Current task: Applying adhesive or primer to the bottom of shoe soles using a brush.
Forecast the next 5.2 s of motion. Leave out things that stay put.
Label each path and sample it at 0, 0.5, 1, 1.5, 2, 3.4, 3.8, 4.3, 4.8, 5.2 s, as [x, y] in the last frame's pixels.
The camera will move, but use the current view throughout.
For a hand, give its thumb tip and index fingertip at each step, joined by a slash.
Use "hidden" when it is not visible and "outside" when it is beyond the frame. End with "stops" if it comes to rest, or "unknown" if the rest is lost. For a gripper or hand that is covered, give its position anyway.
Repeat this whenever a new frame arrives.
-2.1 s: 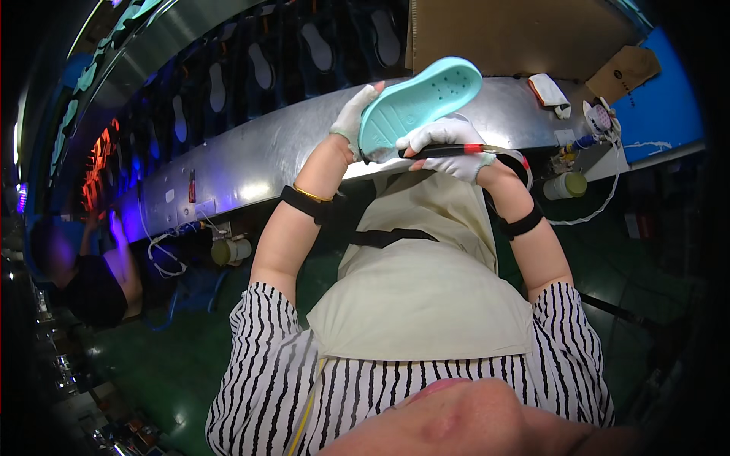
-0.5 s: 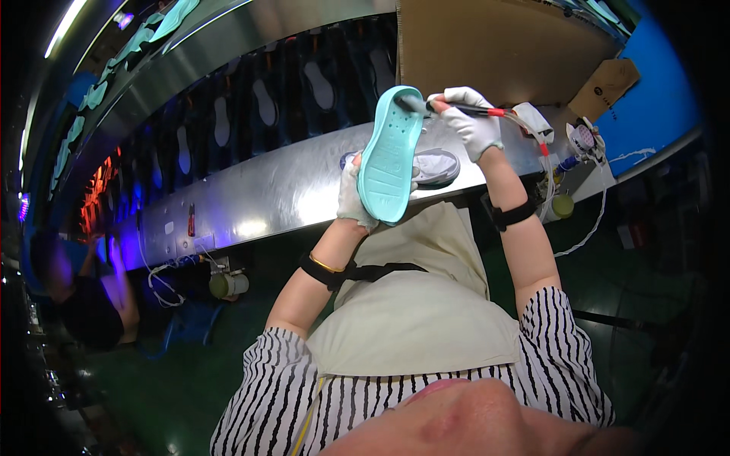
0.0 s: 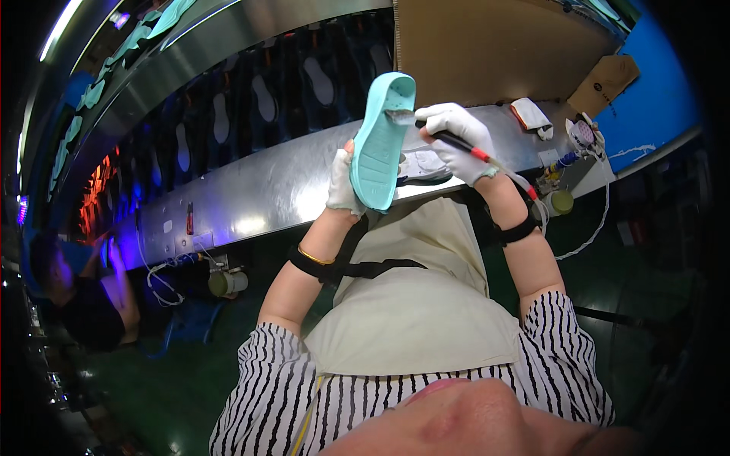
black and red brush with feed tube: [443, 136] [447, 170] [497, 154] [467, 163] [455, 155] [425, 204] [438, 219] [424, 211] [427, 195] [428, 193]
turquoise shoe sole: [381, 139] [367, 94] outside outside outside hidden hidden hidden hidden hidden
turquoise shoe sole: hidden hidden outside outside [251, 148] [382, 210] [393, 213] [356, 160] [365, 147] [394, 157]
left hand: [350, 138]/[386, 135] [327, 91]/[370, 83] outside outside [158, 80]/[180, 98] [338, 162]/[388, 157] [360, 199]/[415, 203] [307, 171]/[374, 139] [316, 143]/[388, 130] [374, 128]/[402, 146]
right hand: [430, 136]/[430, 132] [429, 171]/[430, 167] [483, 158]/[488, 150] [451, 165]/[455, 153] [439, 157]/[442, 143] [407, 208]/[406, 198] [421, 222]/[423, 214] [406, 218]/[409, 208] [410, 207]/[413, 195] [413, 214]/[415, 202]

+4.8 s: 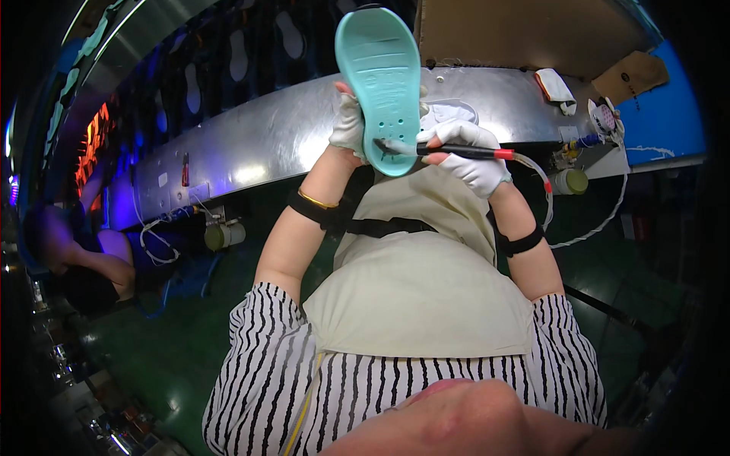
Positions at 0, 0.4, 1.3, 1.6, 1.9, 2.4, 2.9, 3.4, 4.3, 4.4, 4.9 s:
black and red brush with feed tube: [447, 149] [450, 148] [470, 110] [464, 108] [454, 120] [444, 160] [469, 129] [457, 149] [452, 152] [450, 142] [456, 136]
turquoise shoe sole: [383, 91] [414, 105] [359, 109] [418, 145] [412, 137] [391, 118] [405, 96] [405, 82] [417, 87] [425, 90] [427, 113]
left hand: [330, 83]/[409, 76] [394, 72]/[422, 95] [337, 74]/[384, 83] [392, 115]/[429, 116] [372, 105]/[414, 104] [348, 95]/[395, 85] [352, 88]/[413, 79] [361, 83]/[417, 77] [370, 71]/[423, 79] [380, 74]/[424, 83] [407, 81]/[423, 103]
right hand: [428, 160]/[432, 149] [431, 169]/[435, 156] [454, 115]/[456, 102] [438, 104]/[442, 95] [432, 121]/[436, 113] [424, 165]/[426, 157] [453, 128]/[455, 123] [434, 150]/[439, 146] [434, 161]/[437, 149] [431, 153]/[434, 139] [446, 158]/[446, 143]

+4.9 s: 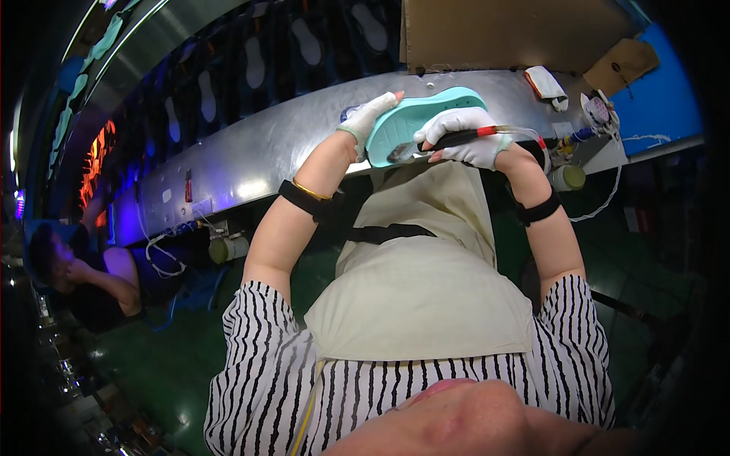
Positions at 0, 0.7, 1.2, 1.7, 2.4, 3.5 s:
black and red brush with feed tube: [445, 140] [488, 69] [466, 108] [448, 154] [453, 110] [529, 121]
turquoise shoe sole: [417, 120] [409, 112] [397, 101] [385, 73] [399, 79] outside
left hand: [396, 90]/[413, 110] [366, 100]/[413, 103] [357, 96]/[398, 96] [345, 72]/[380, 63] [345, 74]/[401, 71] outside
right hand: [437, 162]/[435, 147] [461, 67]/[468, 60] [453, 112]/[454, 108] [442, 157]/[438, 155] [443, 119]/[440, 106] [511, 124]/[522, 116]

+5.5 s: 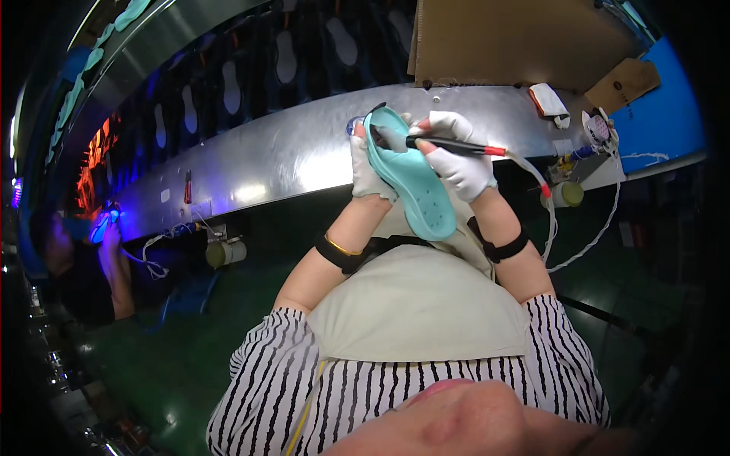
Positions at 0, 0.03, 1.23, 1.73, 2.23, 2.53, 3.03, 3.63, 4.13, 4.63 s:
black and red brush with feed tube: [443, 142] [444, 141] [445, 188] [444, 173] [447, 177] [450, 178] [474, 135] [452, 146] [441, 169] [461, 142]
turquoise shoe sole: [408, 173] [407, 174] [378, 141] [366, 123] [401, 133] [395, 138] [343, 97] [410, 161] [390, 144] [404, 124]
left hand: [356, 121]/[400, 116] [355, 121]/[400, 116] [331, 140]/[397, 117] [309, 122]/[388, 94] [368, 101]/[417, 116] [385, 99]/[408, 119] [281, 85]/[329, 65] [373, 130]/[410, 128] [342, 123]/[394, 110] [355, 129]/[403, 117]
right hand: [419, 143]/[423, 128] [421, 141]/[424, 128] [421, 192]/[427, 181] [428, 180]/[432, 171] [429, 199]/[429, 189] [433, 194]/[431, 188] [456, 143]/[459, 128] [428, 149]/[431, 134] [424, 174]/[424, 166] [446, 143]/[443, 137]

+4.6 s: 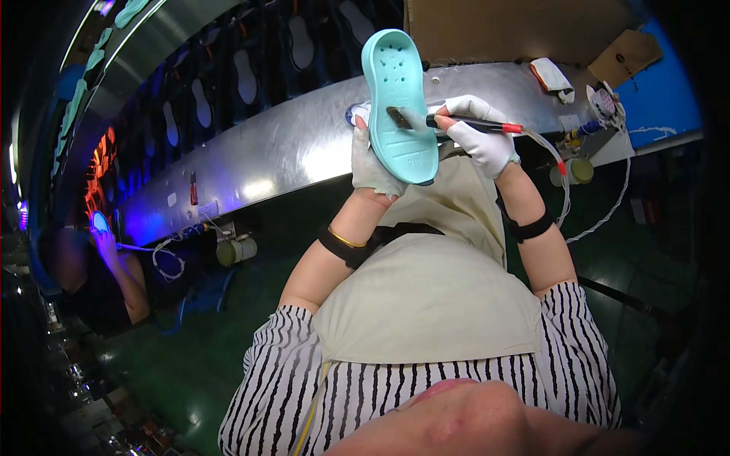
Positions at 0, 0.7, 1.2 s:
black and red brush with feed tube: [459, 122] [452, 148] [448, 172]
turquoise shoe sole: [399, 107] [403, 88] [417, 95]
left hand: [350, 116]/[399, 100] [344, 94]/[406, 84] [359, 84]/[417, 87]
right hand: [443, 124]/[440, 118] [427, 159]/[432, 152] [427, 187]/[432, 176]

